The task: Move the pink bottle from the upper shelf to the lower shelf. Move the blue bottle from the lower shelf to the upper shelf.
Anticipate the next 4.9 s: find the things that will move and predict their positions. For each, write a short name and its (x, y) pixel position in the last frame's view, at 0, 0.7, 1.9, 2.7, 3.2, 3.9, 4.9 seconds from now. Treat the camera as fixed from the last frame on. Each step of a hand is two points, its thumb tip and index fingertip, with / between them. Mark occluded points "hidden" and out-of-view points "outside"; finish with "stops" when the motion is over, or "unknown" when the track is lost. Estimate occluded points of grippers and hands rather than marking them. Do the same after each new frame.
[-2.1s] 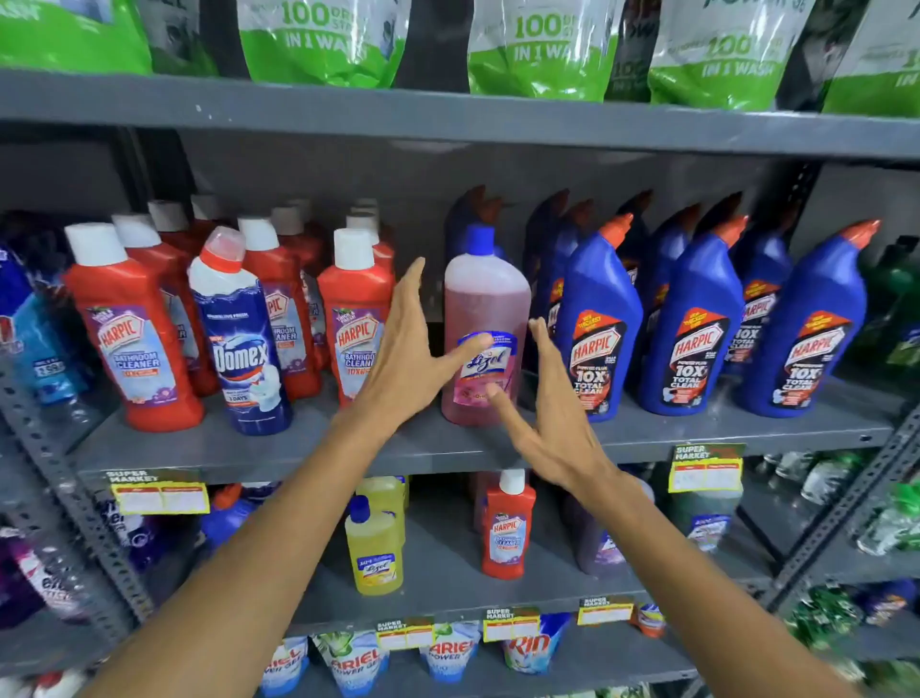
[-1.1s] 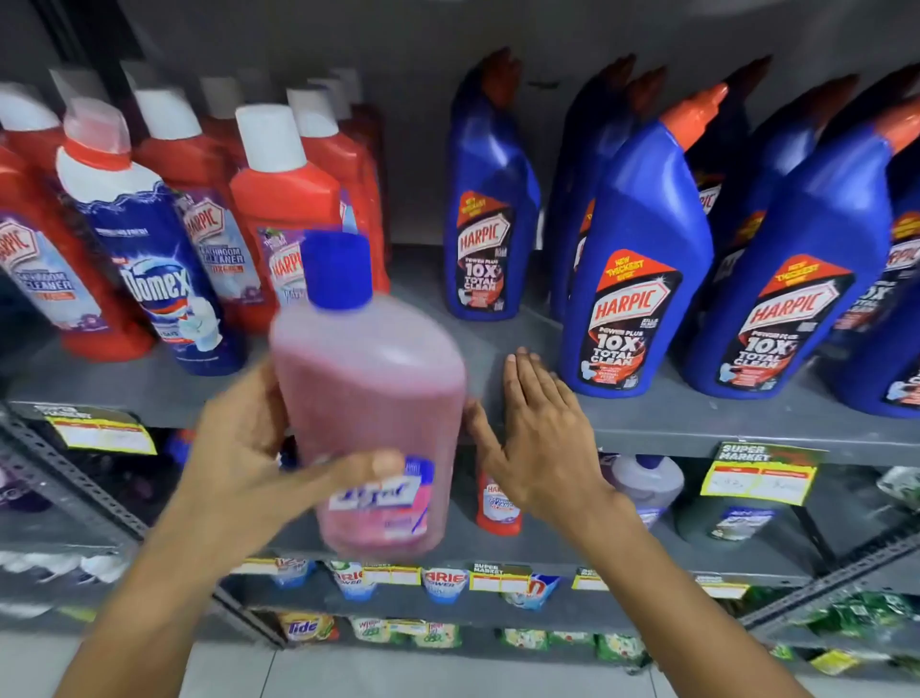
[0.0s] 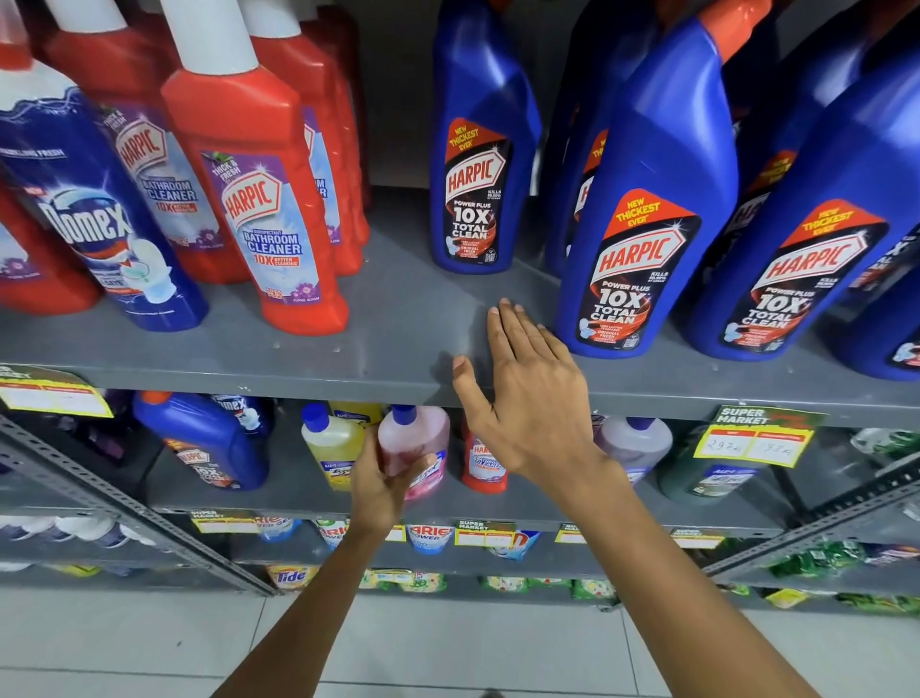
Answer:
blue Harpic bottle with orange cap: (204, 439) (204, 439) (204, 439) (182, 439) (133, 485) (401, 196) (462, 186)
left hand: (424, 467)/(395, 427) (422, 460)/(397, 421) (212, 523)/(196, 506) (206, 473)/(205, 441) (196, 538)/(182, 479) (438, 291)/(406, 219) (484, 250)/(457, 196)
right hand: (465, 360)/(500, 311) (464, 359)/(501, 311) (241, 508)/(259, 453) (255, 493)/(281, 453) (275, 502)/(273, 465) (500, 366)/(517, 328) (502, 366)/(515, 330)

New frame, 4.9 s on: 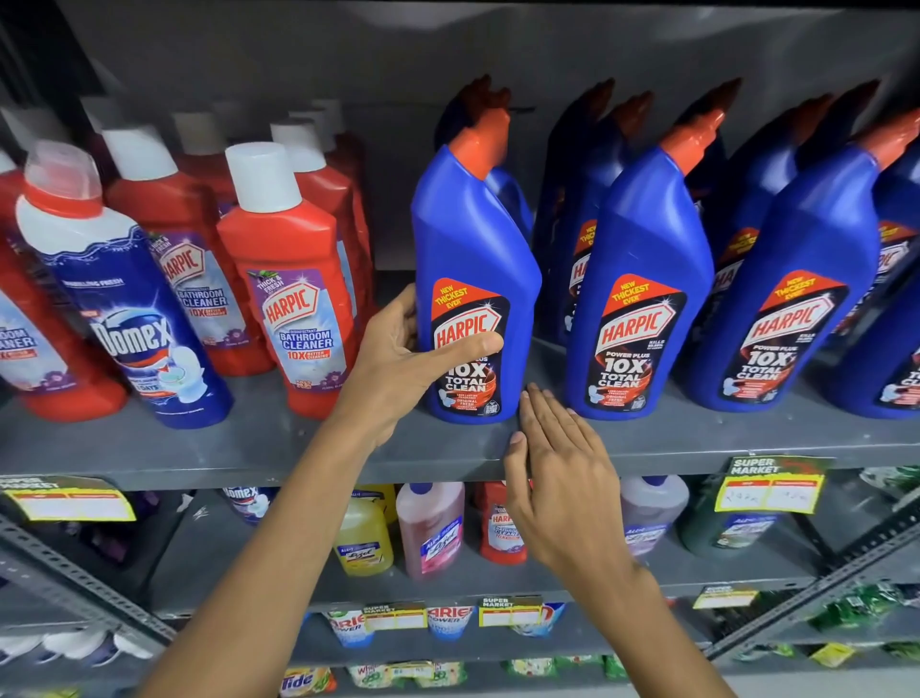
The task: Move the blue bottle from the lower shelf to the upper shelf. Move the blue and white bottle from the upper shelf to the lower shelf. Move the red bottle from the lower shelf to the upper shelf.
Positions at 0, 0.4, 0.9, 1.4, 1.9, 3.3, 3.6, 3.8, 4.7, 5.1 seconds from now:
blue Harpic bottle with orange cap: (474, 281) (476, 282) (462, 335) stops
blue and white Domex bottle: (122, 298) (122, 298) (122, 298) (135, 292) outside (214, 537) stops
left hand: (500, 336)/(468, 287) (496, 377)/(463, 305) (191, 416)/(173, 403) (162, 333)/(125, 285) (6, 430)/outside (210, 568)/(204, 526) (208, 571)/(201, 530) (213, 586)/(204, 535) (503, 581)/(477, 542) (520, 538)/(494, 525)
right hand: (521, 437)/(527, 399) (520, 435)/(529, 392) (303, 481)/(296, 430) (201, 448)/(246, 402) (208, 449)/(252, 407) (211, 446)/(251, 399) (210, 447)/(250, 402) (209, 450)/(249, 404) (544, 586)/(556, 541) (540, 572)/(553, 534)

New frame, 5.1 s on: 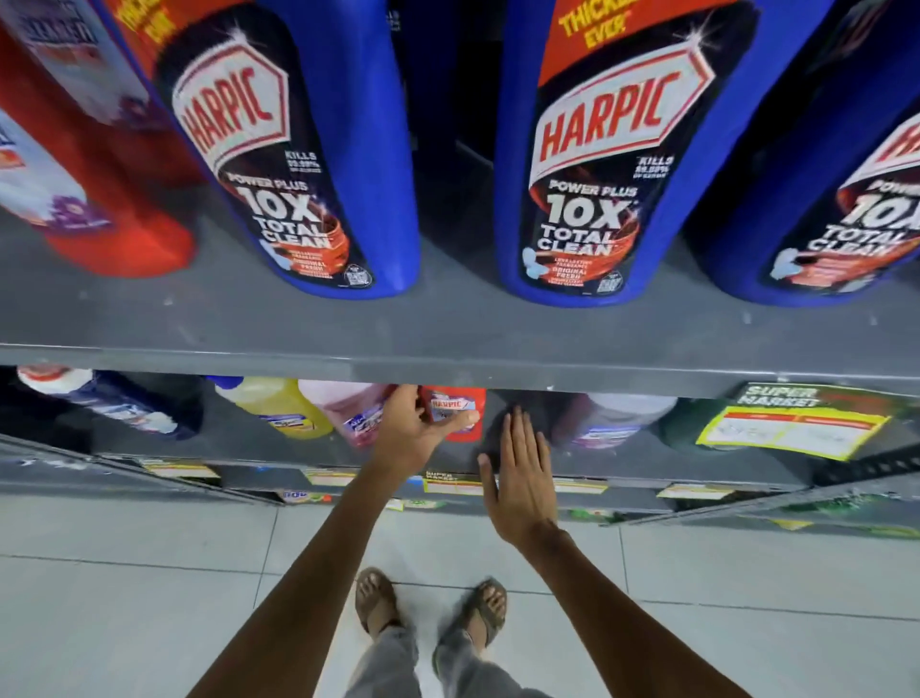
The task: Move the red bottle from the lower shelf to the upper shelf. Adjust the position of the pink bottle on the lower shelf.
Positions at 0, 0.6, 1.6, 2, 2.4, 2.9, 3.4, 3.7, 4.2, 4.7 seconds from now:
pink Lizol bottle with blue cap: (349, 410) (349, 410) (349, 410) (349, 410) (349, 410) (349, 410) (349, 410) (339, 406) (386, 410) (442, 415)
red Harpic bottle with white cap: (454, 412) (402, 443) outside outside outside outside outside stops
left hand: (465, 423)/(441, 404) (412, 485)/(391, 428) outside outside outside outside (287, 478)/(263, 434) (371, 421)/(330, 390) (387, 431)/(365, 408) (432, 437)/(421, 390)
right hand: (488, 454)/(512, 416) (464, 463)/(475, 418) outside/(9, 279) outside/(13, 277) (1, 337)/(20, 280) outside (379, 479)/(409, 428) (473, 464)/(508, 427) (485, 460)/(514, 425) (487, 462)/(514, 428)

